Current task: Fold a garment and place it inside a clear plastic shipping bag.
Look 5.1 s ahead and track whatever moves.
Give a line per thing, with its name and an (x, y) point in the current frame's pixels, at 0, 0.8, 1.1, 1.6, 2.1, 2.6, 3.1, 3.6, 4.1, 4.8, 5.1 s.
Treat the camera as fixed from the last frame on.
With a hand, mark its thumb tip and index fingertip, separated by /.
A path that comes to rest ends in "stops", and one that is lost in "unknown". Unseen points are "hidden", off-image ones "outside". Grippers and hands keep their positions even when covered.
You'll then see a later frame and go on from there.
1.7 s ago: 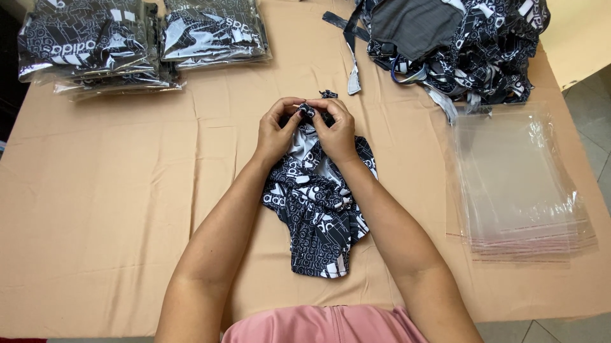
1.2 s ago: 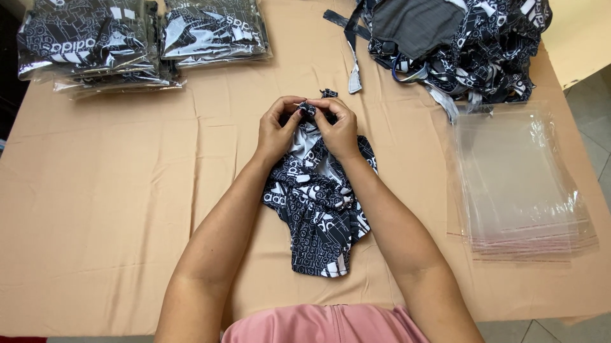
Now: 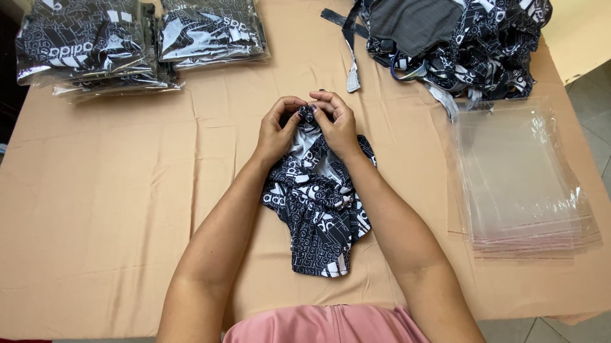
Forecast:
left hand: (303, 113)/(306, 101) (304, 115)/(309, 104) (302, 113)/(305, 100) (304, 113)/(306, 100) (301, 109)/(300, 96) (293, 105)/(291, 92) (290, 110)/(288, 88) (293, 110)/(293, 91) (288, 107)/(291, 93) (274, 100)/(271, 86) (267, 100)/(261, 83)
right hand: (313, 108)/(311, 93) (314, 106)/(320, 94) (315, 103)/(320, 90) (318, 104)/(323, 89) (319, 100)/(324, 90) (308, 108)/(314, 105) (305, 116)/(302, 110) (305, 119)/(299, 114) (301, 125)/(297, 122) (341, 91)/(339, 85) (349, 91)/(346, 84)

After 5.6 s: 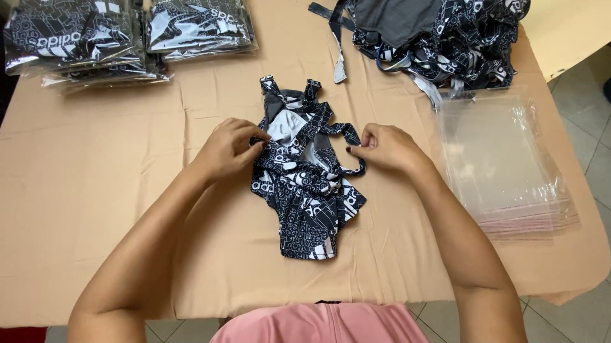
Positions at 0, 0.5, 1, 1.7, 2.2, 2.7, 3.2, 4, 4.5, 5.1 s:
black and white Adidas-print strappy top: (305, 175) (305, 171) (303, 172) (304, 170) (306, 166) (306, 167) (305, 166) (364, 98) (335, 139) (320, 123)
left hand: (263, 144)/(269, 136) (252, 143)/(250, 139) (243, 138)/(241, 132) (232, 125)/(230, 121) (242, 123)/(239, 116) (248, 139)/(244, 136) (246, 139)/(246, 130) (322, 67)/(314, 62) (285, 186)/(275, 193) (263, 182)/(258, 141)
right hand: (351, 148)/(364, 148) (364, 63)/(360, 57) (335, 137)/(331, 129) (328, 123)/(328, 119) (343, 110)/(351, 107) (352, 119)/(355, 115) (345, 124)/(354, 120) (469, 5)/outside (279, 94)/(271, 61) (323, 188)/(299, 167)

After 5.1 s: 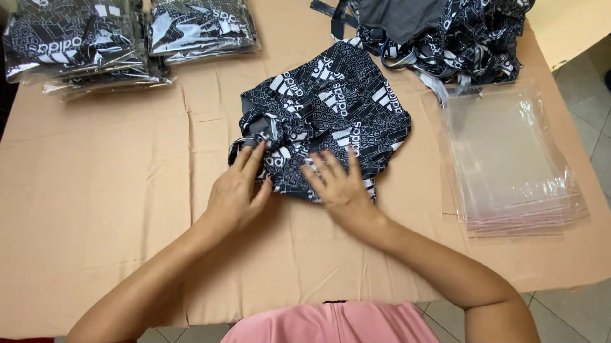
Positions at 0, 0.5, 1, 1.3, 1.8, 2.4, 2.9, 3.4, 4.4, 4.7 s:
left hand: (268, 183)/(264, 142) (265, 181)/(268, 157) (257, 173)/(256, 142) (255, 171)/(243, 152) (191, 140)/(204, 125) (221, 158)/(208, 131) (142, 103)/(158, 83) (209, 150)/(215, 138) (251, 135)/(239, 120) (240, 115)/(238, 105)
right hand: (328, 190)/(305, 168) (432, 164)/(413, 154) (307, 135)/(302, 115) (304, 132)/(303, 112) stops

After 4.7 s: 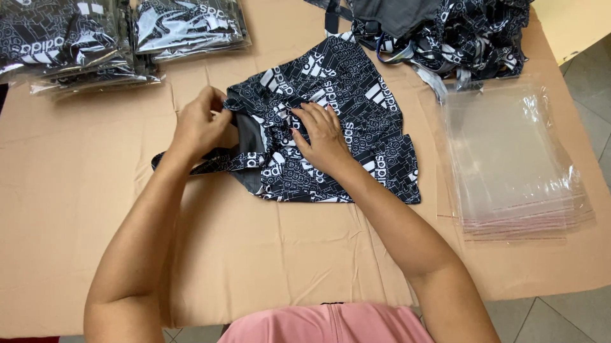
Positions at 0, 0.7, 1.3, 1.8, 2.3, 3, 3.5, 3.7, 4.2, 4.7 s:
left hand: (228, 113)/(226, 102) (192, 73)/(203, 73) (103, 45)/(98, 25) (153, 109)/(155, 73) (275, 131)/(269, 107) (269, 140)/(267, 112) (271, 142)/(269, 114) (271, 142)/(269, 114) (268, 141)/(266, 116) (266, 141)/(263, 117)
right hand: (292, 131)/(292, 110) (294, 130)/(291, 113) (293, 130)/(290, 115) (294, 131)/(291, 115) (293, 131)/(291, 114) (339, 33)/(353, 40) (351, 32)/(358, 5) (334, 69)/(337, 45) (364, 142)/(373, 115) (392, 139)/(399, 135)

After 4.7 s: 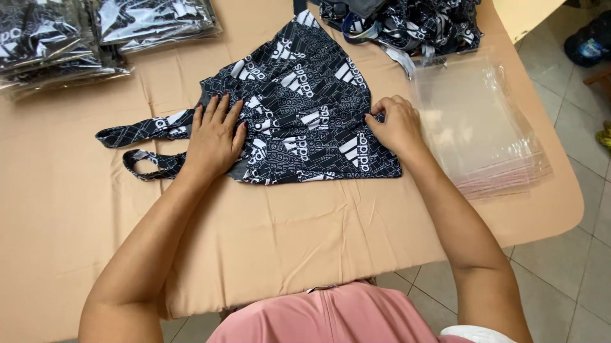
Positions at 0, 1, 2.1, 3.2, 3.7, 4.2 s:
black and white Adidas-print strappy top: (291, 110) (294, 115) (293, 135) stops
left hand: (246, 125)/(241, 102) (249, 172)/(245, 174) (265, 163)/(260, 131) (204, 120)/(201, 107) (260, 142)/(256, 121) (256, 141)/(249, 123)
right hand: (367, 117)/(373, 114) (332, 178)/(328, 171) (303, 150)/(305, 119) (302, 151)/(302, 121) (359, 116)/(363, 106) (360, 111)/(372, 84)

